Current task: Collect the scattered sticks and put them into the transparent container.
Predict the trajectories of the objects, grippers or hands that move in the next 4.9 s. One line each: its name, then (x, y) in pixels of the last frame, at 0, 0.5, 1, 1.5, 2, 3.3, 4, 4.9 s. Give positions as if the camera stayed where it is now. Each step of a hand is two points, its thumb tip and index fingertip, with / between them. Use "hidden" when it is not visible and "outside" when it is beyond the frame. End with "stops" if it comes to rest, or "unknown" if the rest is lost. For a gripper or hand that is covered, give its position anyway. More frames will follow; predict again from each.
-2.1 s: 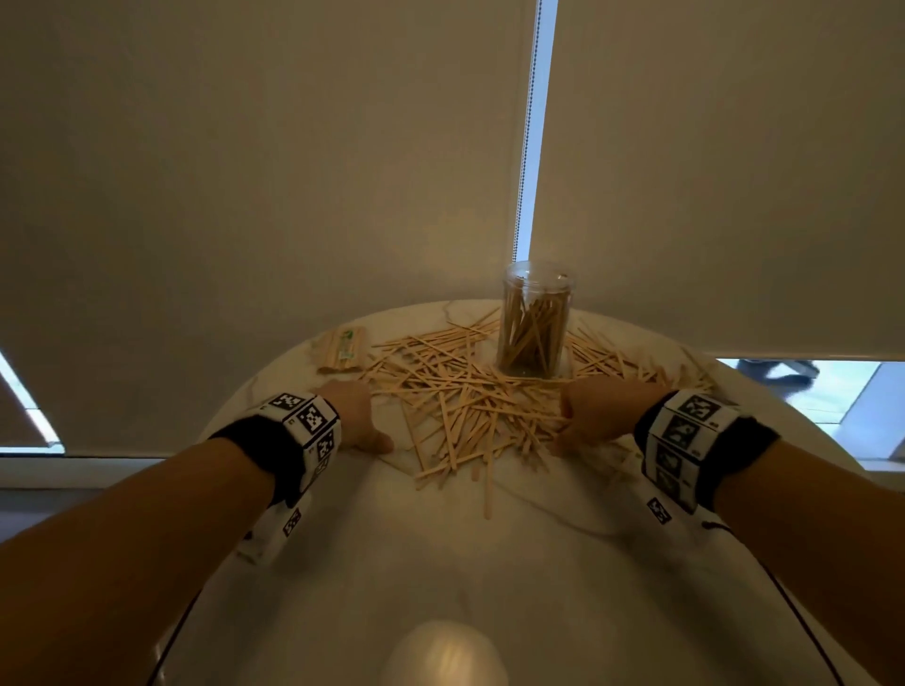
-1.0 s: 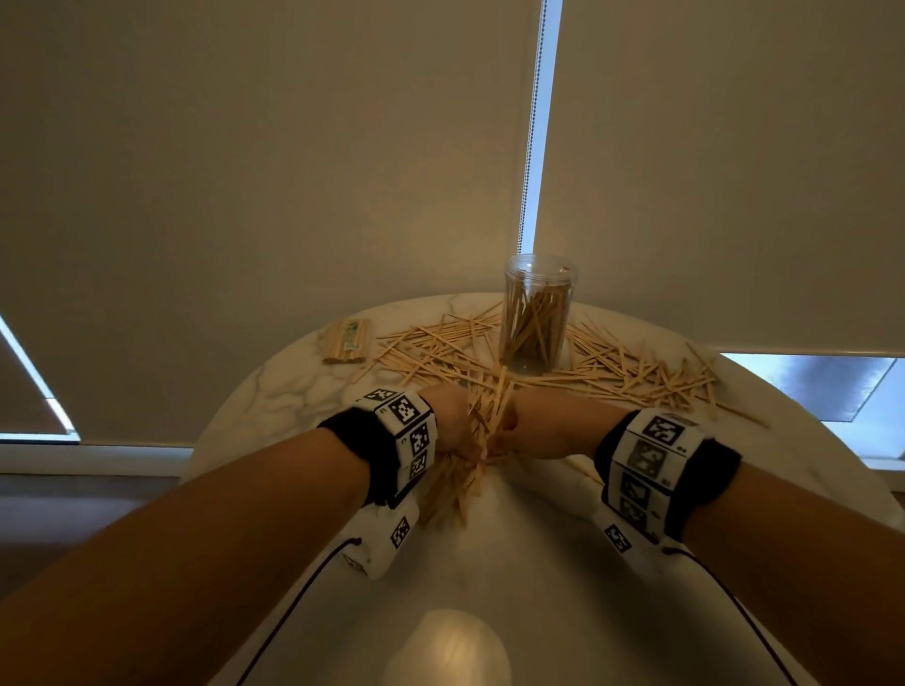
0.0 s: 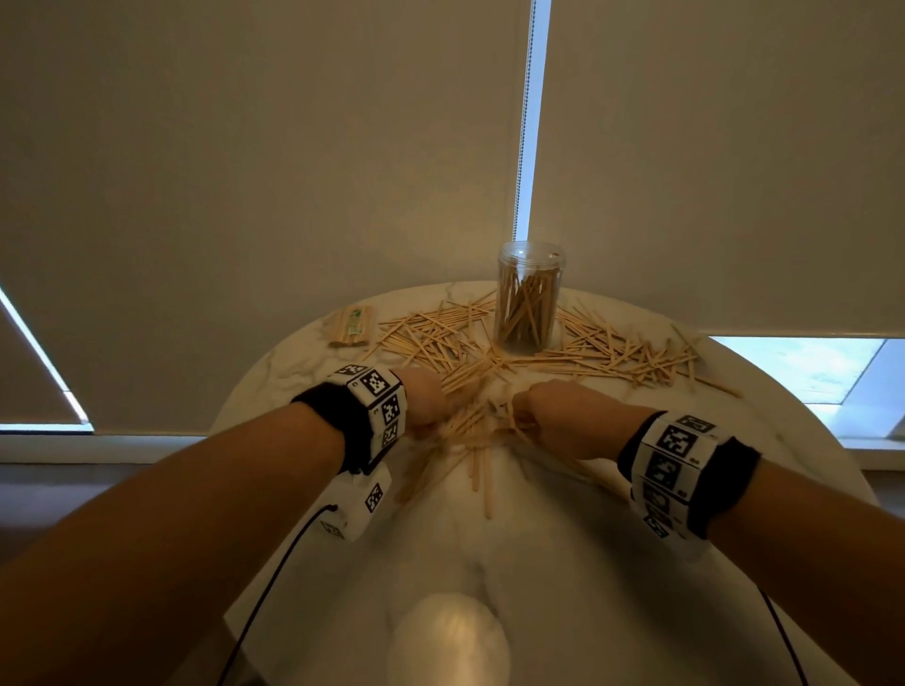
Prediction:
bundle of wooden sticks: (467, 417) (429, 356) (510, 345) (508, 339) (477, 301) (437, 306) (506, 366) (518, 352)
left hand: (441, 401)/(437, 419) (425, 374)/(430, 376) (508, 347)/(499, 379) (514, 333)/(528, 362) (487, 300)/(494, 332) (457, 282)/(460, 312) (535, 383)/(498, 407) (432, 289)/(453, 327)
right hand: (531, 428)/(527, 429) (552, 364)/(556, 366) (525, 349)/(528, 357) (510, 348)/(514, 368) (508, 278)/(518, 288) (461, 414)/(472, 415) (512, 305)/(517, 341) (565, 312)/(601, 358)

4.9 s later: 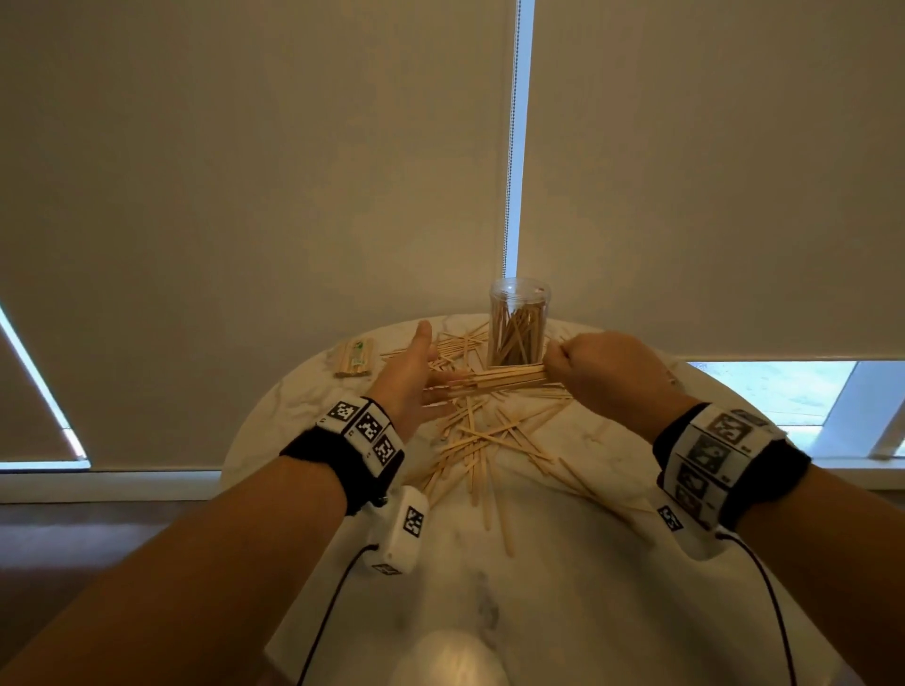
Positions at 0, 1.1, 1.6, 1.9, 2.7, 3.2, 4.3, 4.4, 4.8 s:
bundle of wooden sticks: (509, 378) (489, 383) (565, 266) (523, 290) (515, 306) hidden hidden hidden hidden
pile of loose wooden sticks: (495, 413) (495, 413) (495, 413) (495, 413) (495, 413) (504, 391) (502, 445) (501, 449) (489, 462)
left hand: (432, 323)/(451, 357) (490, 355)/(497, 369) (499, 326)/(470, 309) (547, 317)/(489, 281) (529, 323)/(496, 287) (466, 334)/(451, 326) (464, 389)/(447, 382) (436, 398)/(418, 393) (430, 455)/(393, 436)
right hand: (549, 342)/(582, 381) (499, 354)/(530, 384) (569, 232)/(599, 258) (518, 268)/(540, 266) (495, 284)/(503, 292) (547, 332)/(564, 331) (598, 366)/(615, 363) (625, 362)/(642, 349) (607, 407)/(621, 408)

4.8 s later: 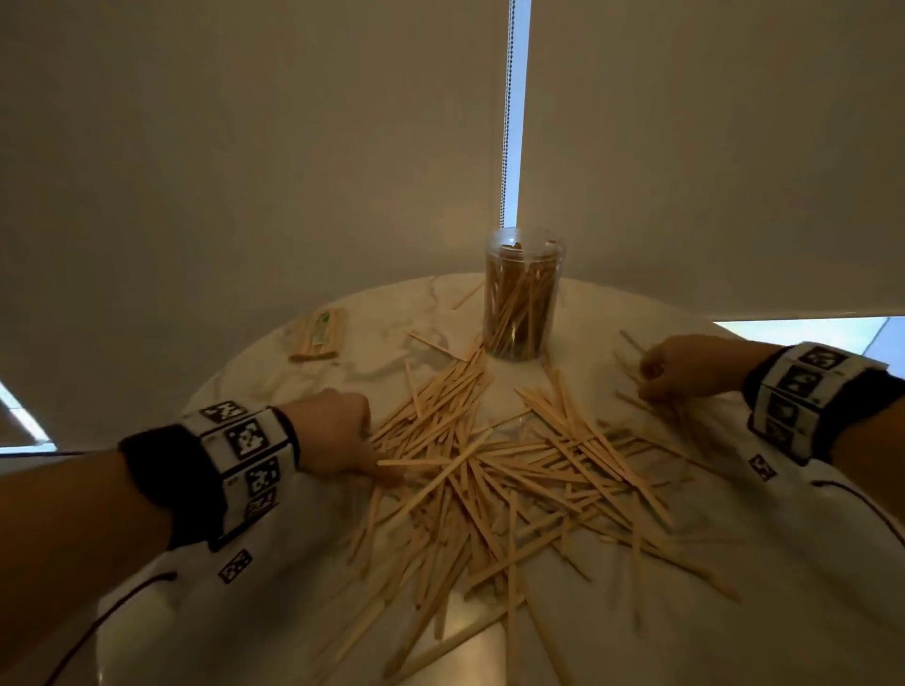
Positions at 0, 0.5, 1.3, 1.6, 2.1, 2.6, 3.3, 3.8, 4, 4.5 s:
bundle of wooden sticks: hidden hidden (628, 408) (595, 356) (493, 303) (480, 283) (500, 247) (420, 253) (418, 250) (351, 256)
pile of loose wooden sticks: (488, 481) (520, 488) (525, 460) stops
single wooden stick: hidden hidden hidden hidden hidden hidden hidden hidden (499, 366) (573, 306)
left hand: (408, 473)/(361, 444) (468, 472)/(401, 446) (412, 369)/(399, 385) (431, 339)/(442, 353) (465, 249)/(499, 303) (489, 254)/(496, 287) (512, 236)/(527, 246) (421, 218)/(431, 224) (407, 204)/(422, 213) (333, 208)/(353, 226)
right hand: (639, 394)/(656, 394) (575, 479)/(631, 451) (614, 412)/(637, 426) (586, 357)/(590, 372) (485, 320)/(480, 321) (487, 300)/(478, 285) (577, 251)/(559, 242) (465, 345)/(482, 325) (466, 334)/(468, 335) (563, 305)/(560, 329)

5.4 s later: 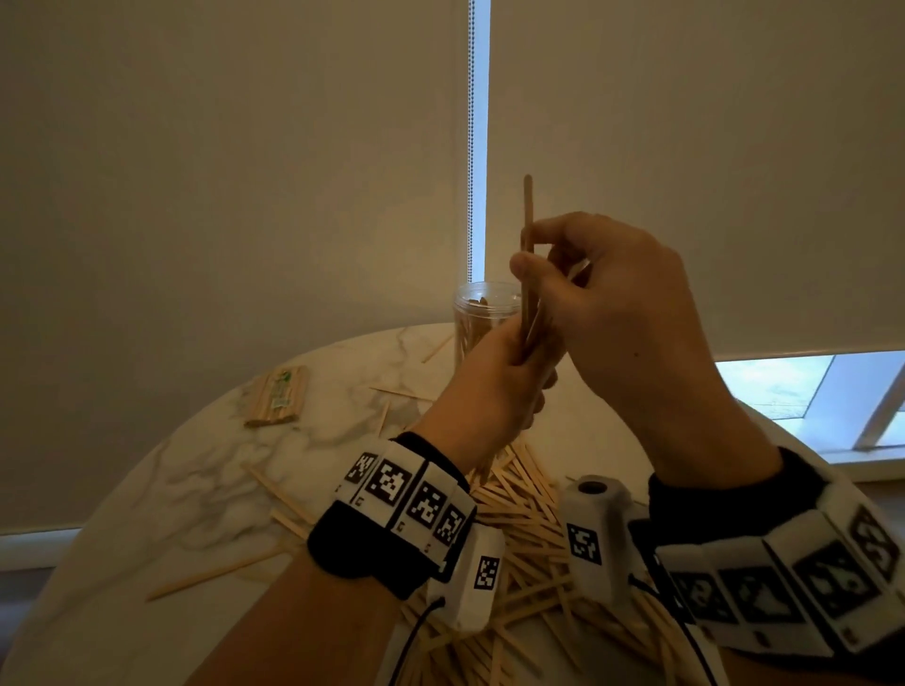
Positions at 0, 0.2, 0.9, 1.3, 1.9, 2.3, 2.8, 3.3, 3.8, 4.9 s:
bundle of wooden sticks: (532, 339) (529, 331) (562, 339) (530, 359) (437, 316) (478, 308) (510, 361) (504, 361) (513, 359) (547, 313)
single wooden stick: (527, 255) (588, 207) hidden hidden hidden hidden hidden hidden hidden hidden
left hand: (560, 327)/(566, 348) (561, 320)/(553, 348) (593, 335)/(589, 367) (563, 340)/(571, 357) (422, 264)/(438, 282) (486, 274)/(507, 290) (489, 287)/(518, 312) (512, 320)/(502, 356) (517, 323)/(504, 357) (424, 296)/(453, 324)
right hand: (520, 244)/(520, 222) (592, 184)/(584, 193) (609, 194)/(619, 165) (520, 272)/(493, 275) (464, 429)/(462, 391) (492, 337)/(511, 368) (517, 380)/(529, 385) (487, 385)/(498, 348) (511, 383)/(519, 348) (576, 280)/(591, 337)

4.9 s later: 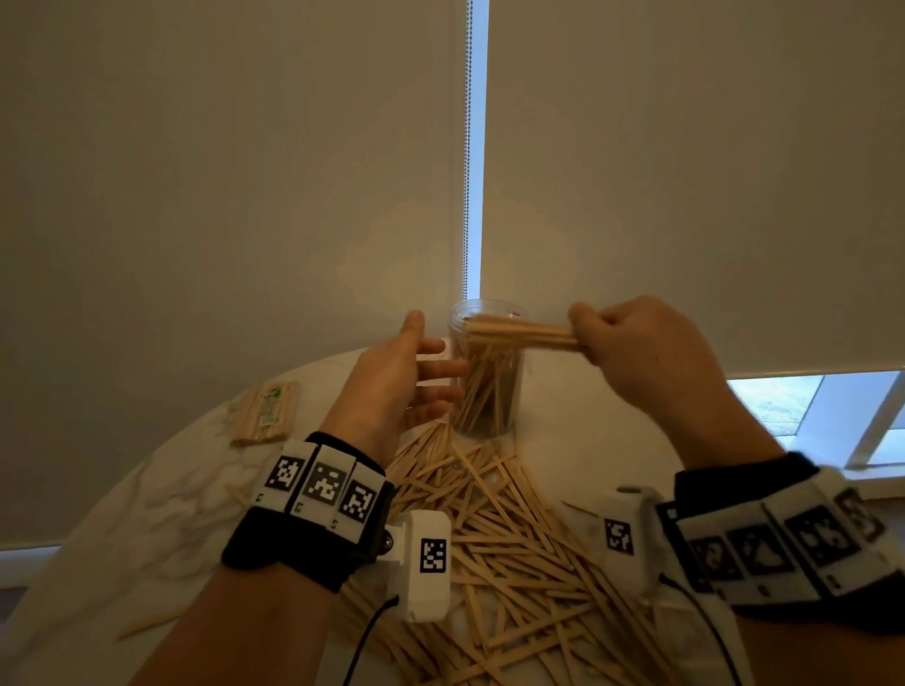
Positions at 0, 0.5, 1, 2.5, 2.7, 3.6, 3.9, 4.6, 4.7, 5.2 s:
bundle of wooden sticks: (544, 335) (500, 318) (484, 331) hidden hidden hidden hidden hidden hidden hidden
bundle of wooden sticks: hidden hidden hidden hidden hidden (519, 557) (517, 508) (495, 417) (484, 406) (374, 399)
pile of loose wooden sticks: (495, 559) (495, 559) (495, 559) (471, 600) (474, 616) (444, 646) (453, 626) stops
left hand: (418, 316)/(448, 344) (532, 345)/(436, 303) (507, 356)/(454, 312) (383, 536)/(357, 479) (342, 576)/(290, 532) (400, 554)/(361, 551) (380, 528)/(359, 533) (390, 345)/(381, 416) (417, 347)/(429, 427) (381, 383)/(402, 413)
right hand: (574, 303)/(589, 361) (485, 294)/(523, 298) (455, 306)/(495, 300) (530, 481)/(558, 486) (591, 561)/(662, 549) (555, 578)/(577, 556) (594, 522)/(590, 529) (516, 462)/(504, 475) (500, 454)/(484, 464) (403, 476)/(403, 453)

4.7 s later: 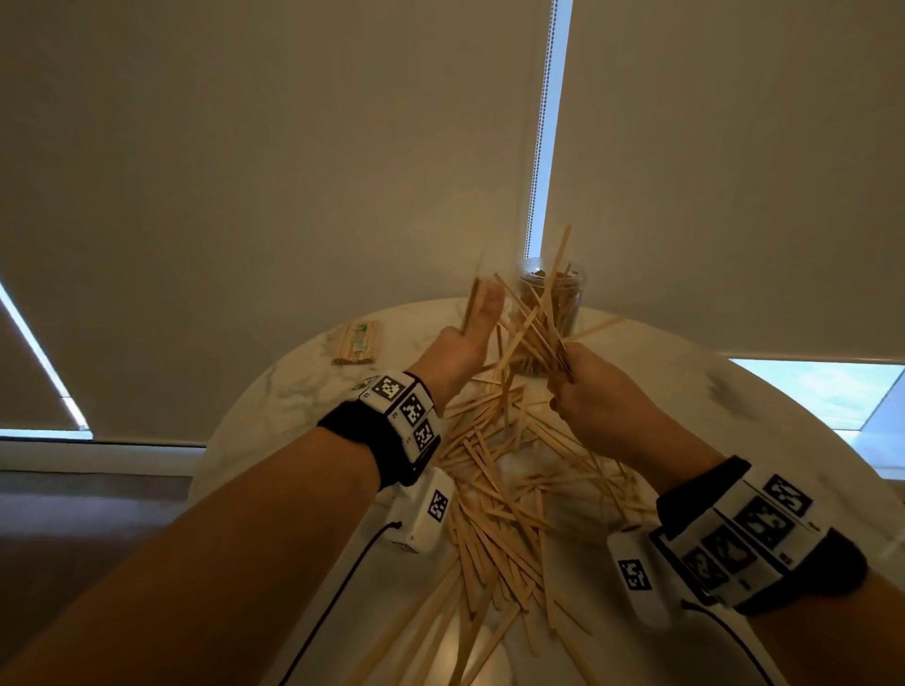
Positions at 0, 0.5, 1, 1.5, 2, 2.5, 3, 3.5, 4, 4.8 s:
bundle of wooden sticks: (544, 332) (455, 327) (471, 284) (526, 280) (593, 299) (567, 303) (500, 272) (529, 276) (538, 300) (549, 330)
left hand: (501, 278)/(497, 351) (459, 316)/(474, 341) (480, 259)/(483, 276) (549, 268)/(555, 302) (624, 314)/(608, 330) (592, 305)/(584, 327) (507, 240)/(519, 253) (499, 211)/(507, 229) (491, 215)/(526, 247) (558, 292)/(528, 330)
right hand: (554, 372)/(540, 377) (476, 384)/(475, 369) (499, 381)/(502, 373) (554, 278)/(562, 274) (609, 231)/(609, 202) (568, 246)/(557, 229) (511, 328)/(512, 320) (533, 307)/(538, 328) (541, 325)/(559, 347) (533, 351)/(549, 338)

